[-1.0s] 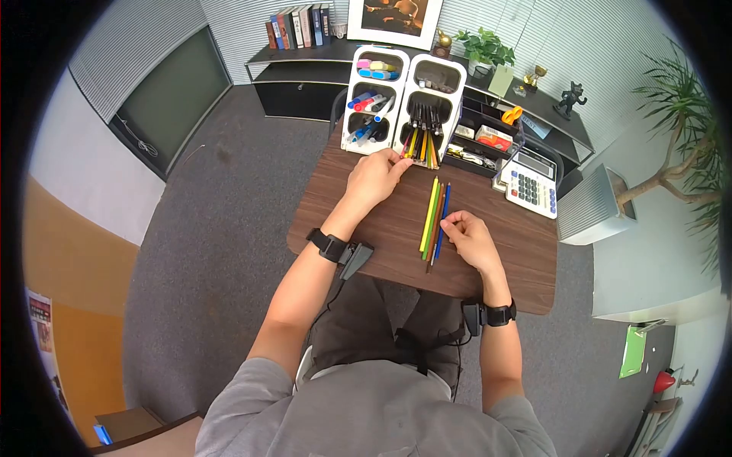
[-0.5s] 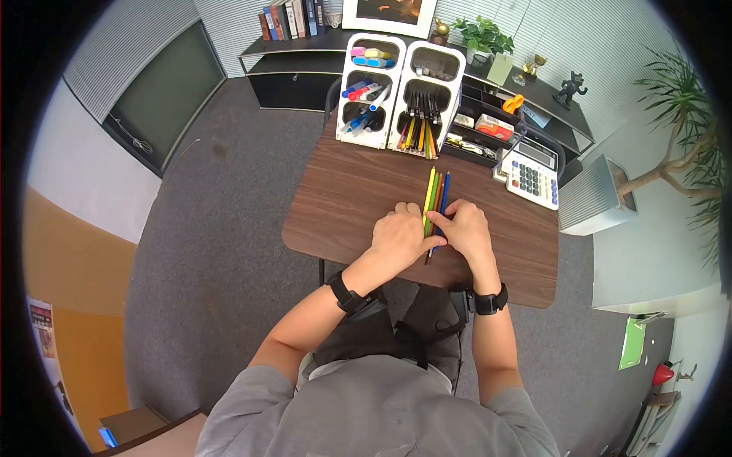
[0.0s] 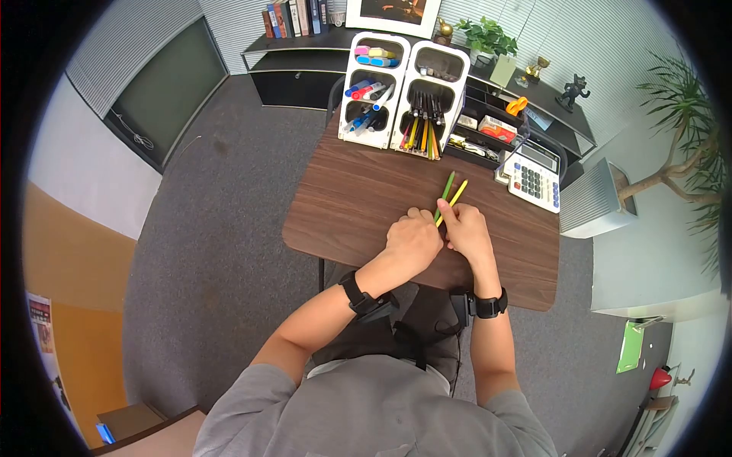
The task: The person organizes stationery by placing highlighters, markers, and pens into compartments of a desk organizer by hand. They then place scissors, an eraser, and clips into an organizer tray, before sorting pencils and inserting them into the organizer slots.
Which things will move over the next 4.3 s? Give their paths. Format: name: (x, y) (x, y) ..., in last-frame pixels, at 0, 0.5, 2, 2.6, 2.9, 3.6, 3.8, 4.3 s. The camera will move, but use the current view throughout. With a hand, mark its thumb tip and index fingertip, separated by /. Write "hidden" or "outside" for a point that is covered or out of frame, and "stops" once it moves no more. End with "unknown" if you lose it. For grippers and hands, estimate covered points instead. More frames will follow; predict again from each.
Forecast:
bunch of colored pencils: (445, 208) (468, 196) (430, 162) (426, 143) (428, 141) stops
left hand: (437, 237)/(420, 224) (445, 232)/(436, 216) (435, 177)/(432, 196) (430, 159)/(419, 177) (422, 160)/(414, 172) (410, 148)/(400, 143) (407, 147)/(400, 141) (398, 142)/(392, 134)
right hand: (441, 200)/(446, 225) (449, 196)/(450, 200) (421, 153)/(415, 169) (430, 151)/(424, 168) (432, 158)/(435, 173) (425, 156)/(441, 144) stops

